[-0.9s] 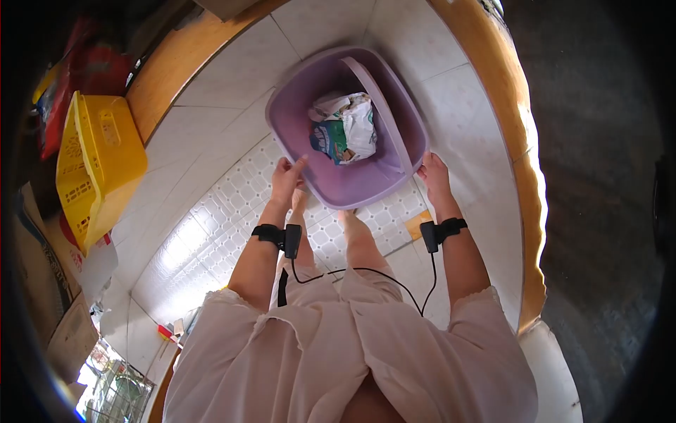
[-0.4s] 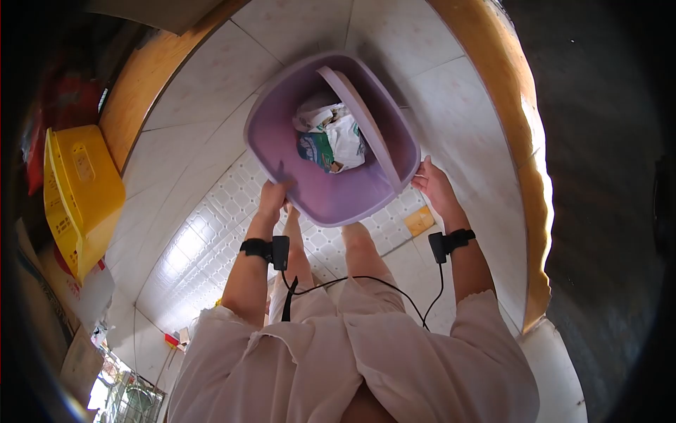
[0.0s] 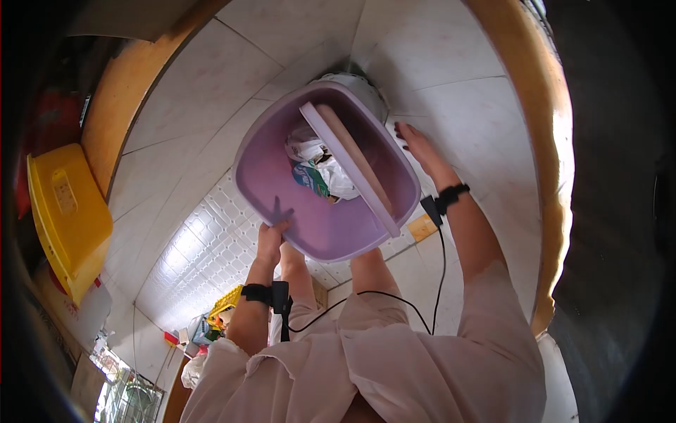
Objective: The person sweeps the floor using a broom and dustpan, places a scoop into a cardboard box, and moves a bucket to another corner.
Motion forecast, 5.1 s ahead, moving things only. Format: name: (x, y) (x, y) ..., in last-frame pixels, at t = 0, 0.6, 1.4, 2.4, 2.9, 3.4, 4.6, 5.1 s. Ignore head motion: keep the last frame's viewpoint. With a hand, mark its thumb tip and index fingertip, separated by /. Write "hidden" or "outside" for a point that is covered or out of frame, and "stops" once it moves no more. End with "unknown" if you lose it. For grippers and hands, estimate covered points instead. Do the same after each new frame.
purple plastic bucket with handle: (325, 171) (322, 192) (324, 206) (324, 214) (323, 209) (328, 189) (358, 122) (358, 122)
white lidded pail with green label: (354, 93) (346, 102) (359, 113) (357, 120) (346, 125) stops
left hand: (287, 223)/(283, 207) (279, 227)/(278, 211) (282, 247)/(280, 226) (282, 259)/(278, 237) (281, 251)/(277, 225) (275, 237)/(275, 220) (253, 290)/(249, 278) (255, 333)/(250, 320)
right hand: (404, 121)/(397, 127) (377, 111)/(387, 103) (364, 141)/(363, 148) (350, 139)/(349, 144) (399, 147)/(400, 137) (414, 176)/(408, 174) (382, 235)/(380, 236) (360, 219)/(358, 220)

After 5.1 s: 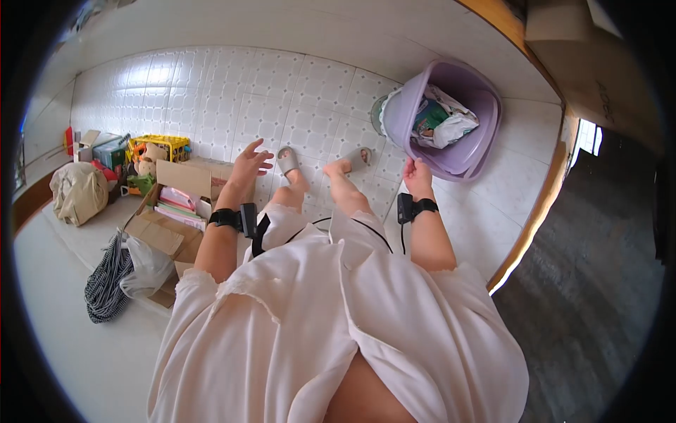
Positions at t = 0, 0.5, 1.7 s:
left hand: (266, 152)/(263, 141) (200, 184)/(203, 177) (174, 208)/(177, 205)
right hand: (419, 158)/(415, 158) (378, 164)/(377, 173) (201, 74)/(209, 74)

